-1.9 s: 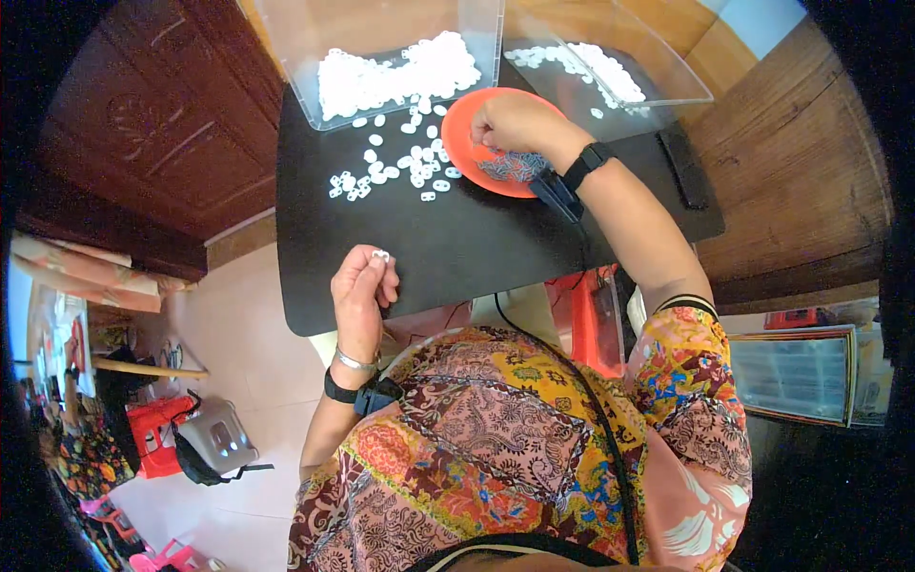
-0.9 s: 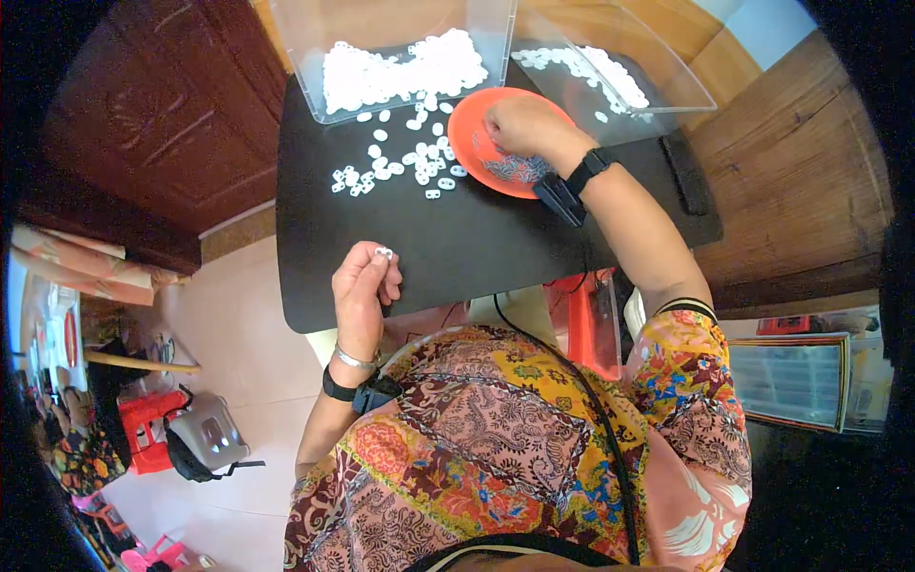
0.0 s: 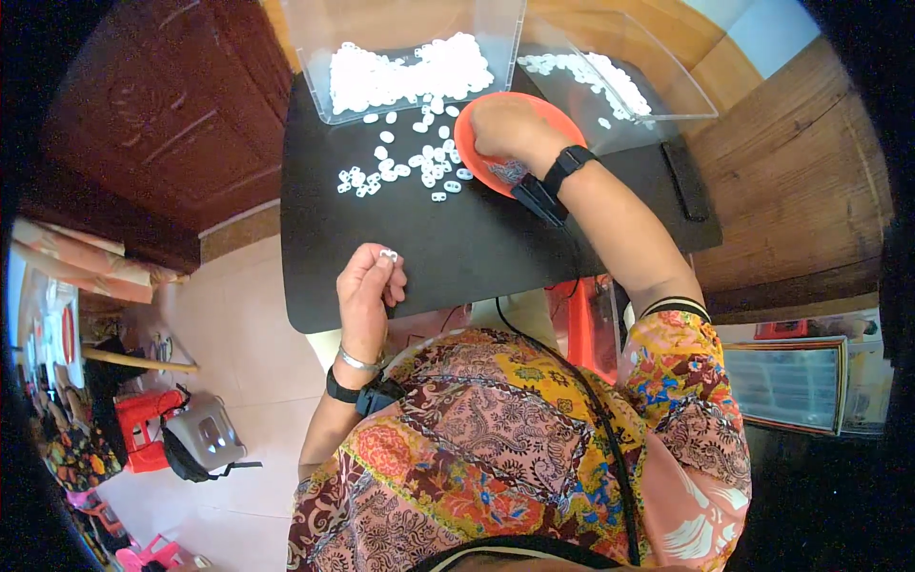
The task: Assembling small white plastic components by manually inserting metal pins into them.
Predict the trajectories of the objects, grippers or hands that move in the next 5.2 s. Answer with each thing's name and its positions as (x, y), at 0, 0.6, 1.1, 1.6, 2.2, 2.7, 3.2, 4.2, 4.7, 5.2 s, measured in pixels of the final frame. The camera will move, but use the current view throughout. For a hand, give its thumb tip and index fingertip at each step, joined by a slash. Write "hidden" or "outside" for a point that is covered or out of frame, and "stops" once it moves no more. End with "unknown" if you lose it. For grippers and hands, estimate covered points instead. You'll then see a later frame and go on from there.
small white plastic insert: (390, 255) (388, 256) (393, 249) (390, 253) (389, 258) (391, 259) (392, 260) (367, 253) stops
small metal pin: hidden hidden (502, 123) hidden hidden hidden (388, 253) (368, 242) stops
right hand: (492, 142)/(490, 136) (485, 138)/(487, 135) (514, 123)/(518, 122) (401, 230)/(405, 236) (390, 248)/(405, 250) (391, 247)/(408, 251) (393, 252)/(407, 253) (397, 159)/(404, 160) (395, 168)/(389, 162) (396, 173)/(388, 170)

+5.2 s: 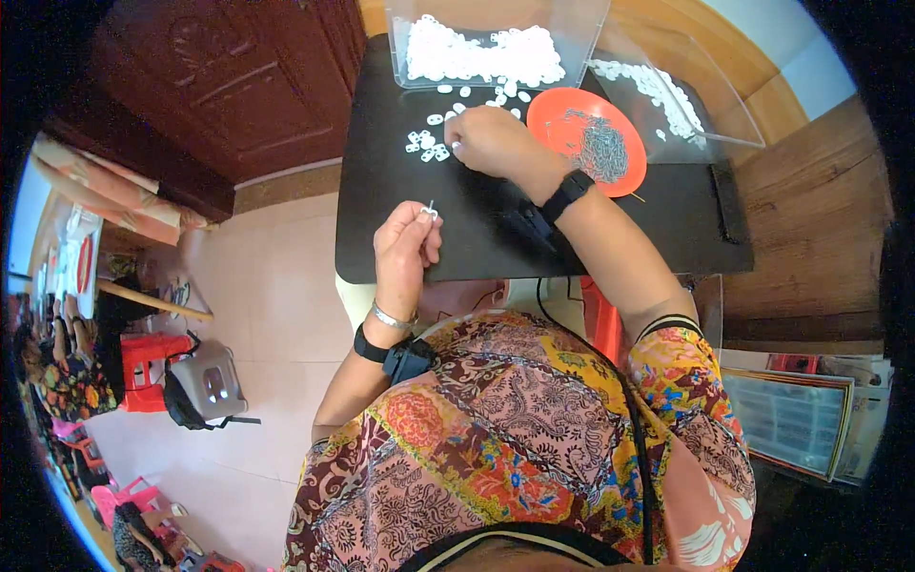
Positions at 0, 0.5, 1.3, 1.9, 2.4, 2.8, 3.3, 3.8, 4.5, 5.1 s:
small white plastic insert: (429, 213) (435, 208) (453, 217) (451, 217) (449, 219) (455, 220) (457, 226) (454, 228) (455, 230) hidden
small metal pin: (432, 204) (434, 201) (454, 211) (453, 211) hidden hidden hidden hidden hidden hidden
white oval plastic shell: (456, 144) (445, 202) (460, 198) (454, 202) (450, 209) (453, 210) (455, 215) (455, 222) stops
left hand: (424, 212)/(436, 223) (426, 209)/(444, 220) (444, 217)/(455, 230) (445, 218)/(457, 231) (439, 216)/(455, 228) (443, 217)/(460, 226) (441, 215)/(457, 228) (438, 218)/(456, 231) stops
right hand: (464, 145)/(456, 141) (455, 196)/(452, 197) (471, 198)/(462, 191) (464, 205)/(456, 197) (461, 219)/(455, 205) (460, 227)/(457, 203) (457, 233)/(454, 206) (456, 234)/(451, 211) (454, 235)/(450, 216) (453, 240)/(446, 203)

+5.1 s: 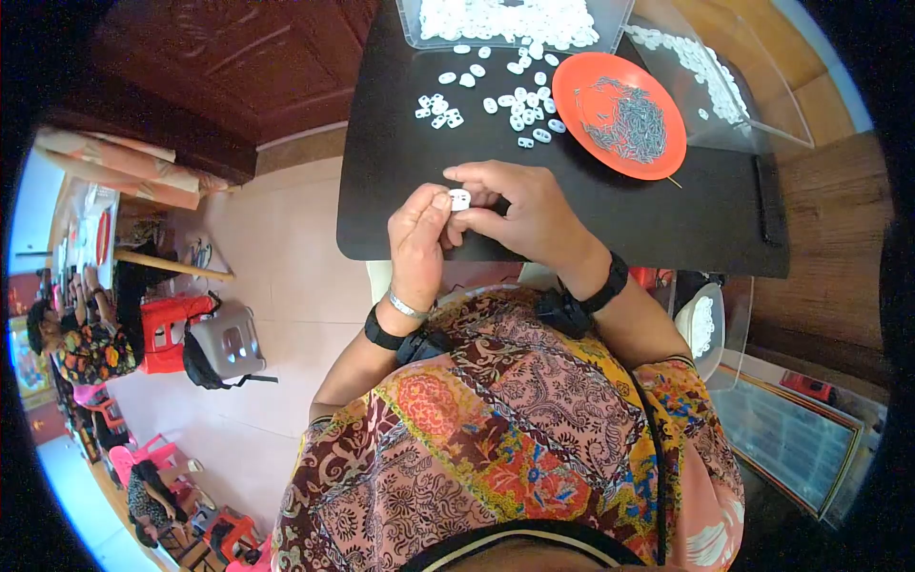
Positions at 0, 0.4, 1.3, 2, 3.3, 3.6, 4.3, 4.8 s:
white oval plastic shell: (459, 199) (458, 200) (456, 197) (604, 89) hidden hidden hidden hidden
small white plastic insert: hidden hidden hidden hidden (445, 128) (441, 138) (479, 193) (476, 194)
left hand: (441, 194)/(461, 206) (439, 197)/(460, 205) (440, 193)/(458, 202) (423, 190)/(437, 203) (414, 183)/(427, 195) (418, 178)/(430, 185) (470, 190)/(477, 202) (470, 191)/(476, 201)
right hand: (460, 217)/(453, 176) (460, 213)/(457, 187) (460, 206)/(455, 185) (611, 105)/(610, 84) (450, 121)/(454, 116) (450, 140)/(457, 135) (493, 199)/(491, 184) (591, 93)/(596, 90)

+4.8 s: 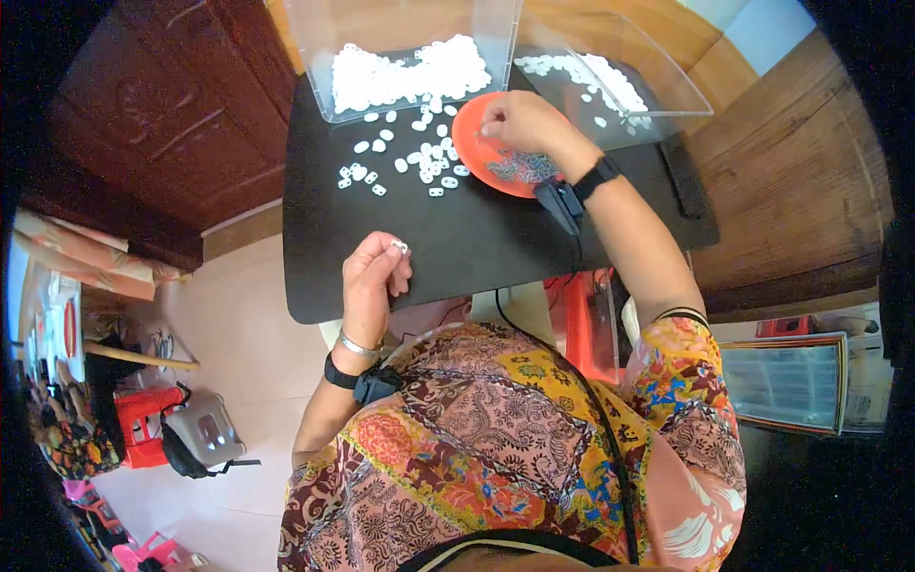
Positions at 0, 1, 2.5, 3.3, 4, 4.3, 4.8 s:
small white plastic insert: (400, 247) (397, 247) (395, 241) (397, 242) (377, 240) (348, 240) (350, 243)
small metal pin: hidden hidden (396, 233) (385, 232) (377, 231) (347, 231) (350, 234)
left hand: (395, 246)/(402, 254) (392, 247)/(401, 257) (392, 243)/(400, 253) (394, 245)/(403, 255) (376, 241)/(384, 250) (344, 240)/(356, 248) (347, 244)/(358, 253)
right hand: (489, 132)/(494, 128) (492, 122)/(504, 123) (405, 224)/(406, 221) (403, 232)/(409, 229) (425, 149)/(416, 139) (399, 127)/(390, 124) (389, 145)/(388, 135)

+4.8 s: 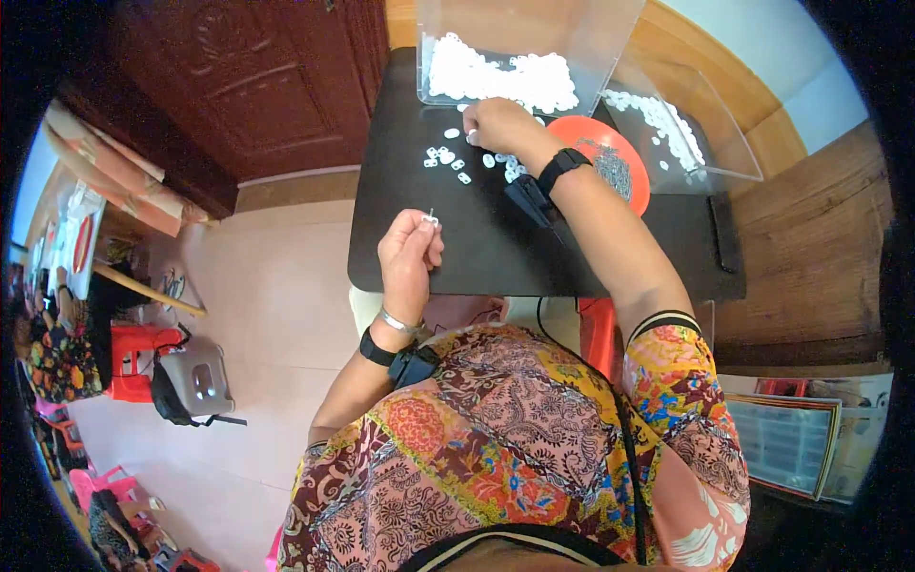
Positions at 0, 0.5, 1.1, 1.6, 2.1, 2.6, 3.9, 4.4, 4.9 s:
small white plastic insert: (430, 220) (431, 221) (440, 210) (433, 210) (434, 212) (434, 211) (452, 214) stops
small metal pin: (432, 212) (431, 212) (439, 203) (432, 202) (434, 203) (433, 203) (452, 207) (453, 205) hidden
white oval plastic shell: (470, 136) (477, 145) (455, 206) (450, 207) (451, 207) (456, 208) (459, 194) (458, 193) (457, 202)
left hand: (427, 221)/(435, 232) (426, 221)/(436, 233) (432, 211)/(444, 216) (423, 210)/(437, 215) (426, 211)/(438, 218) (426, 212)/(438, 217) (447, 213)/(458, 223) stops
right hand: (473, 139)/(473, 130) (484, 147)/(481, 142) (458, 210)/(445, 201) (456, 210)/(437, 198) (453, 206)/(441, 208) (459, 213)/(446, 204) (466, 196)/(457, 189) (465, 197)/(454, 187) (464, 202)/(455, 198)

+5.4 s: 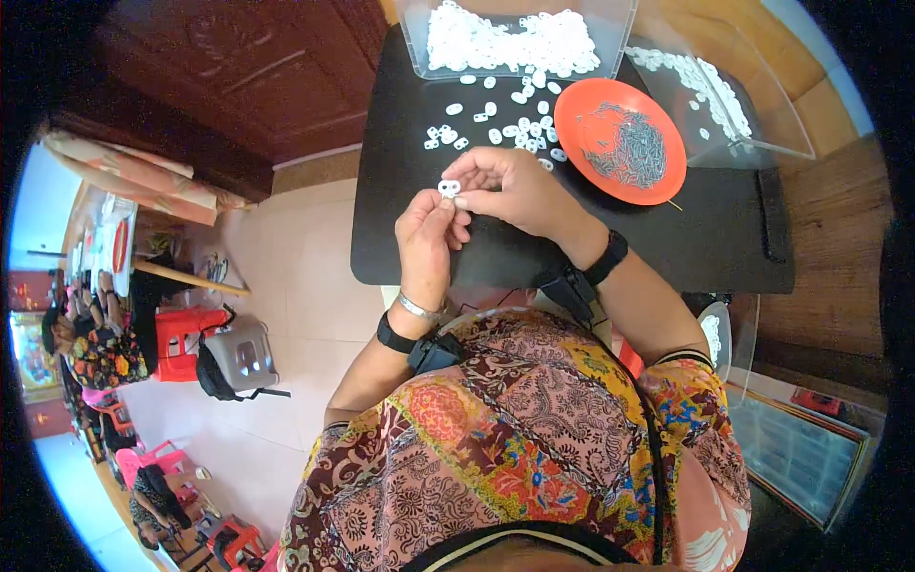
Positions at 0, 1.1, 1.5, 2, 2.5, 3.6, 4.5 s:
white oval plastic shell: (449, 187) (451, 189) (449, 190) (452, 192) (455, 192) (455, 207) (451, 196)
right hand: (457, 200)/(448, 185) (460, 191)/(452, 185) (460, 193)/(454, 187) (460, 212)/(455, 189) (459, 210)/(450, 185) (454, 218)/(448, 204) (457, 207)/(459, 193)

